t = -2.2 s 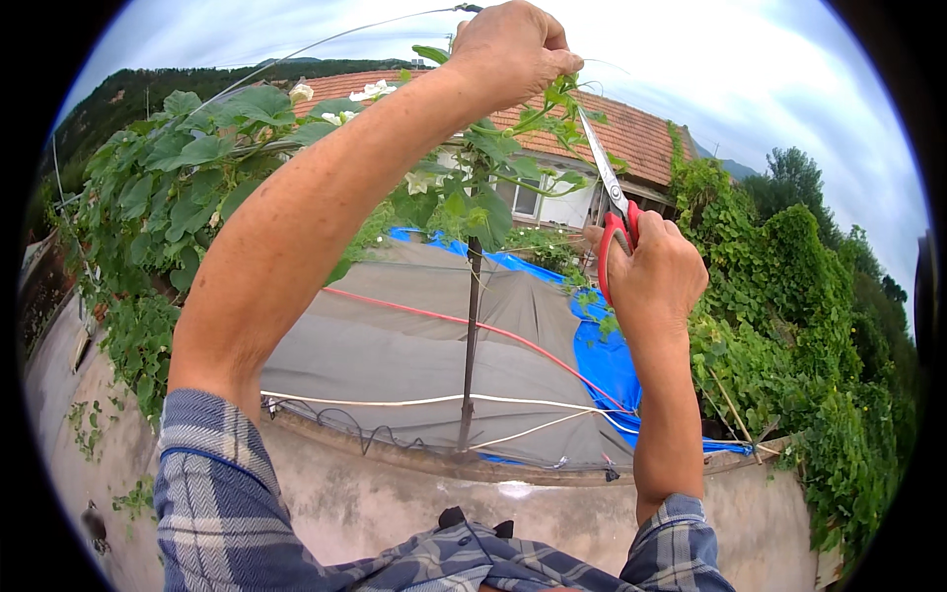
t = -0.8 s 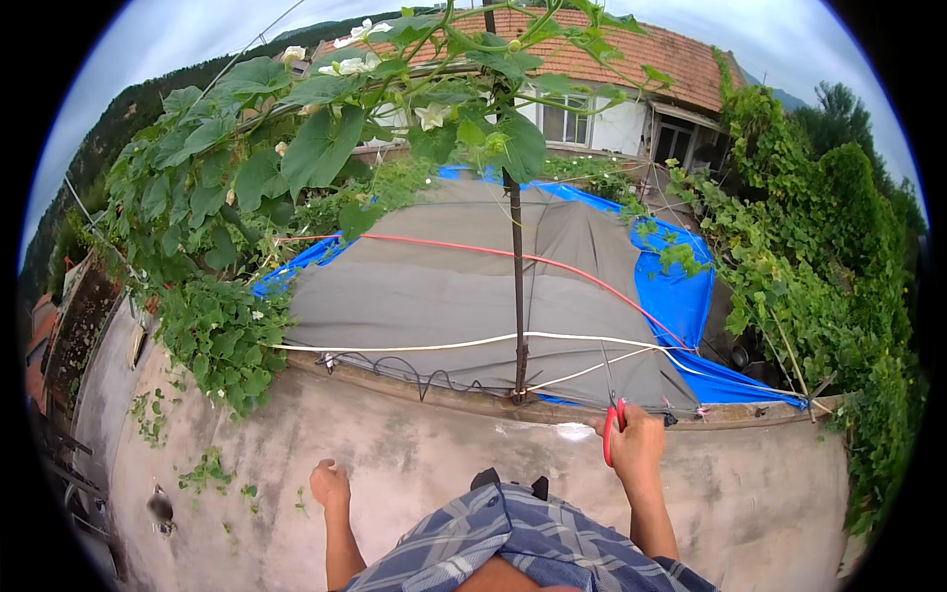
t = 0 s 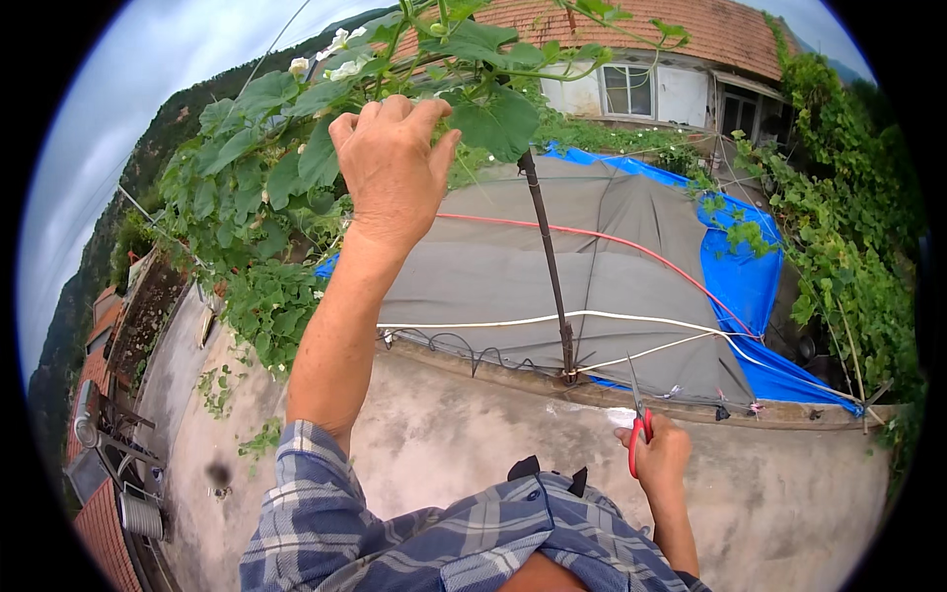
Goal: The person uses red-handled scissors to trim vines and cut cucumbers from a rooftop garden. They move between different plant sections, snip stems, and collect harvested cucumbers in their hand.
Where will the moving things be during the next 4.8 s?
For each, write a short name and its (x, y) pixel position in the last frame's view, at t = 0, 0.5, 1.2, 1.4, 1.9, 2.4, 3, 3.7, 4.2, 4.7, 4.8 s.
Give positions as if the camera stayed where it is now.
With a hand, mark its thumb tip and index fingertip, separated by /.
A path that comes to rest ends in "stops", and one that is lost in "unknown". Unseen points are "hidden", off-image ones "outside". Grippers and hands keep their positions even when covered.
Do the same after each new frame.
red-handled scissors: (639, 422) (640, 417) (615, 399) (582, 377) (487, 264) (479, 250) (475, 245) (575, 432) (599, 462) (555, 513) (550, 527)
light green vine shoot with tendrils: (421, 135) (409, 138) (436, 143) (440, 146) (444, 143) (445, 143) (446, 147) (428, 133) (428, 133) hidden hidden
left hand: (452, 135)/(446, 115) (379, 134)/(375, 130) (408, 152)/(406, 143) (415, 159)/(414, 150) (421, 159)/(416, 141) (418, 161)/(416, 142) (415, 166)/(417, 144) (360, 446)/(347, 434) (432, 444)/(415, 427) (436, 444)/(430, 427) (442, 450)/(438, 433)
right hand: (620, 433)/(644, 437) (624, 430)/(648, 435) (597, 414)/(622, 414) (553, 398)/(584, 397) (468, 253)/(481, 295) (463, 233)/(474, 280) (452, 231)/(478, 273) (558, 447)/(579, 445) (578, 468)/(601, 472) (536, 512)/(560, 525) (531, 526)/(554, 540)

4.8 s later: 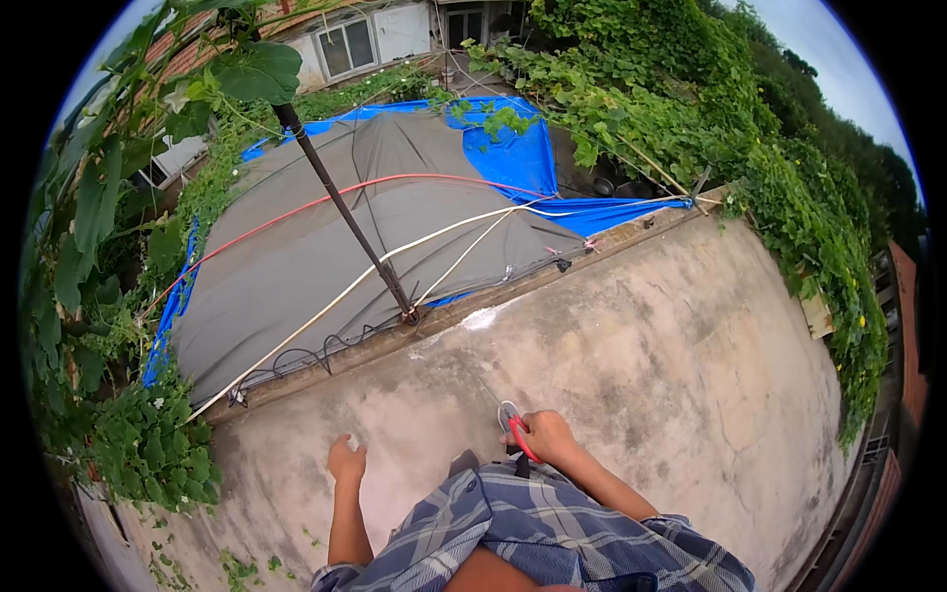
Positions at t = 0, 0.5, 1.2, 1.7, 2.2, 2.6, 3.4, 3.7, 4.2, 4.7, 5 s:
red-handled scissors: (516, 429) (582, 437) (690, 451) (732, 457) (762, 459) (786, 407) (815, 373) (822, 363) (828, 315) (832, 328) (832, 299)
left hand: (364, 449)/(348, 437) (402, 503)/(394, 498) (507, 437)/(499, 432) (550, 406)/(542, 405) (677, 379)/(670, 377) (685, 363)/(681, 362) (773, 285)/(768, 283) (765, 304)/(759, 305) (778, 291)/(773, 292) (788, 257)/(786, 257) (787, 255)/(785, 256)
right hand: (501, 441)/(530, 437) (575, 448)/(592, 452) (685, 451)/(689, 463) (645, 552)/(634, 566) (759, 452)/(760, 463) (782, 403)/(785, 412) (788, 399)/(786, 408) (819, 360)/(821, 366) (826, 312)/(828, 319) (829, 324)/(830, 332) (830, 297)/(832, 302)

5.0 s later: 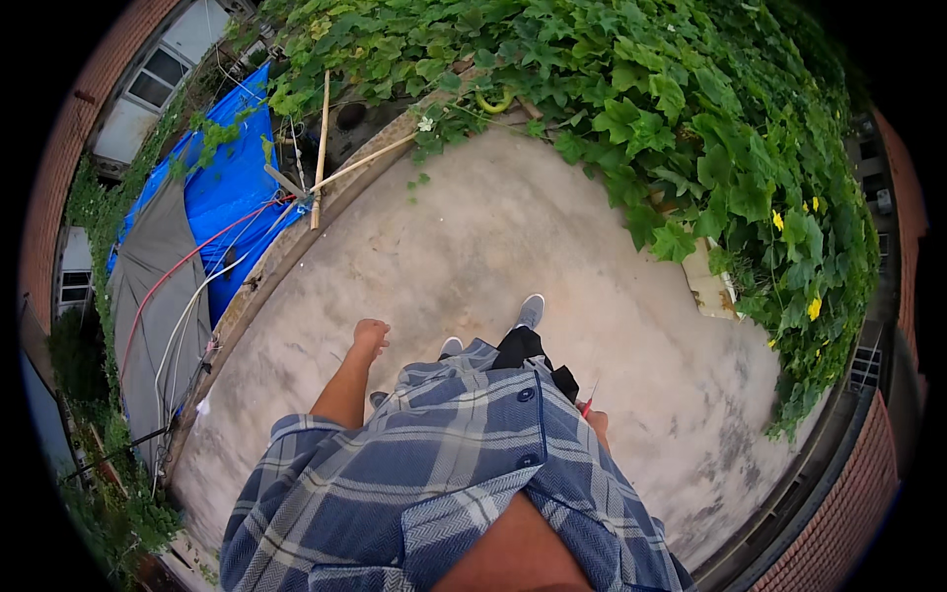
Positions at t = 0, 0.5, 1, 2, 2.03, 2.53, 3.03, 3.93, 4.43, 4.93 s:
red-handled scissors: (587, 406) (646, 306) (629, 256) (605, 164) (605, 163) (535, 188) (491, 221) (485, 205) (482, 193) (444, 151)
trailing vine with a white flower: (431, 133) (431, 133) (431, 133) (431, 133) (431, 133) (431, 133) (431, 133) (424, 110) (412, 105) (411, 110)
left hand: (386, 327)/(385, 327) (429, 323)/(427, 323) (418, 278)/(417, 281) (434, 205)/(433, 210) (434, 201)/(433, 205) (420, 202)/(415, 205) (424, 196)/(419, 193) (396, 154)/(396, 158) (357, 129)/(354, 133) (359, 135)/(358, 139)
right hand: (576, 401)/(580, 419) (636, 299)/(647, 313) (617, 250)/(628, 263) (594, 163)/(608, 169) (593, 163)/(606, 169) (524, 188)/(533, 193) (482, 224)/(489, 227) (475, 206)/(483, 212) (471, 193)/(478, 200) (433, 153)/(442, 160)

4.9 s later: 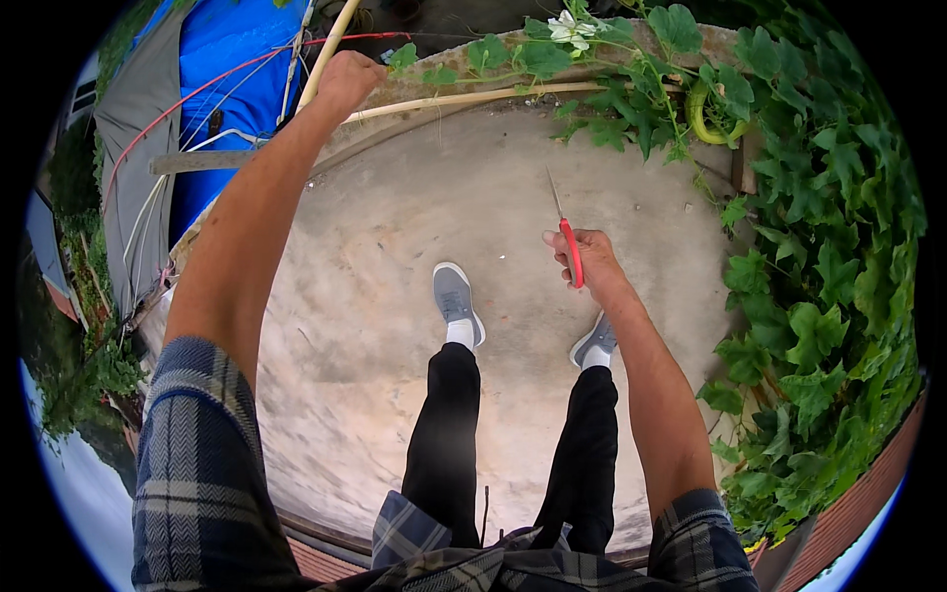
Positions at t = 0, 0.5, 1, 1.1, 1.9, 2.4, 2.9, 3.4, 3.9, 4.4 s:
red-handled scissors: (568, 241) (448, 171) (408, 140) (408, 136) (640, 441) (703, 503) (687, 551) (634, 568) (593, 578) (610, 580)
trailing vine with a white flower: (545, 56) (526, 66) (529, 69) (528, 72) (553, 67) stops
left hand: (377, 73)/(374, 77) (374, 98)/(374, 91) (373, 99)/(370, 95) (372, 97)/(370, 94) (403, 365)/(401, 355) (499, 499)/(495, 479) (340, 522)/(336, 510) (354, 506)/(351, 491) (478, 553)/(474, 536) (581, 560)/(579, 545)
right hand: (541, 237)/(551, 253) (426, 165)/(447, 190) (379, 137)/(405, 155) (380, 137)/(407, 151) (624, 432)/(630, 448) (697, 500)/(693, 510) (682, 543)/(677, 556) (571, 579)/(562, 586) (593, 573)/(583, 579) (611, 576)/(603, 583)

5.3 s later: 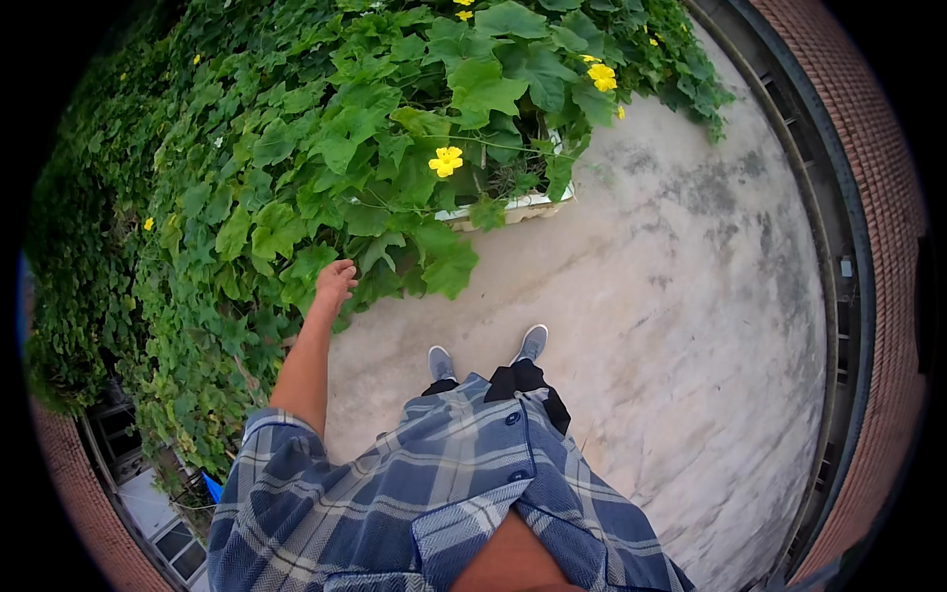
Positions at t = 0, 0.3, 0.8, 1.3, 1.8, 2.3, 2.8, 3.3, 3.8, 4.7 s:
red-handled scissors: hidden hidden (706, 305) (722, 281) (735, 258) (709, 262) (679, 230) (690, 234) (701, 245) (720, 217)
left hand: (355, 273)/(353, 267) (443, 306)/(439, 300) (492, 304)/(486, 303) (563, 203)/(558, 210) (566, 121)/(554, 131) (547, 83)/(536, 92) (535, 65)/(534, 76) (544, 103)/(527, 100) (484, 94)/(462, 103) (568, 170)/(570, 178)
right hand: (573, 451)/(577, 464) (616, 426)/(620, 438) (699, 298)/(705, 310) (712, 288)/(718, 298) (726, 257)/(734, 263) (701, 262)/(708, 266) (671, 232)/(678, 236) (682, 234)/(689, 238) (691, 245)/(700, 249) (712, 220)/(721, 225)

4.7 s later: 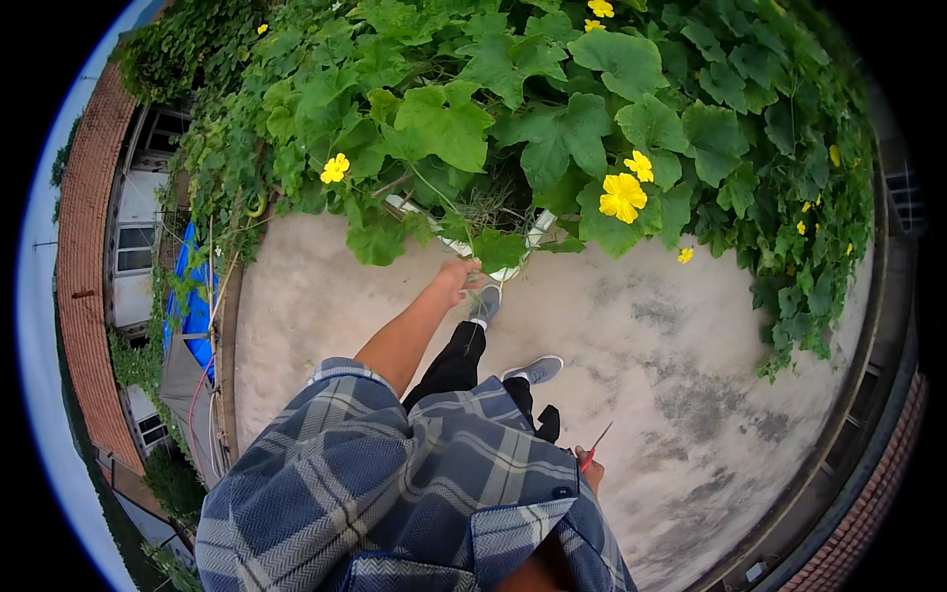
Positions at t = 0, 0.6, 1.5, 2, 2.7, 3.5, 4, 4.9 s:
red-handled scissors: (590, 456) (629, 475) (681, 498) (734, 500) (782, 497) (814, 493) (828, 490) (866, 443)
left hand: (475, 259)/(479, 267) (424, 311)/(424, 316) (603, 317)/(594, 318) (729, 300)/(720, 298) (769, 377)/(761, 374) (825, 377)/(819, 374) (834, 414)/(829, 413) (870, 360)/(865, 359)
right hand: (579, 447)/(579, 461) (606, 491)/(605, 505) (671, 495)/(663, 509) (685, 512)/(678, 523) (783, 491)/(778, 500) (776, 518)/(772, 527) (829, 483)/(827, 489) (854, 452)/(853, 459)

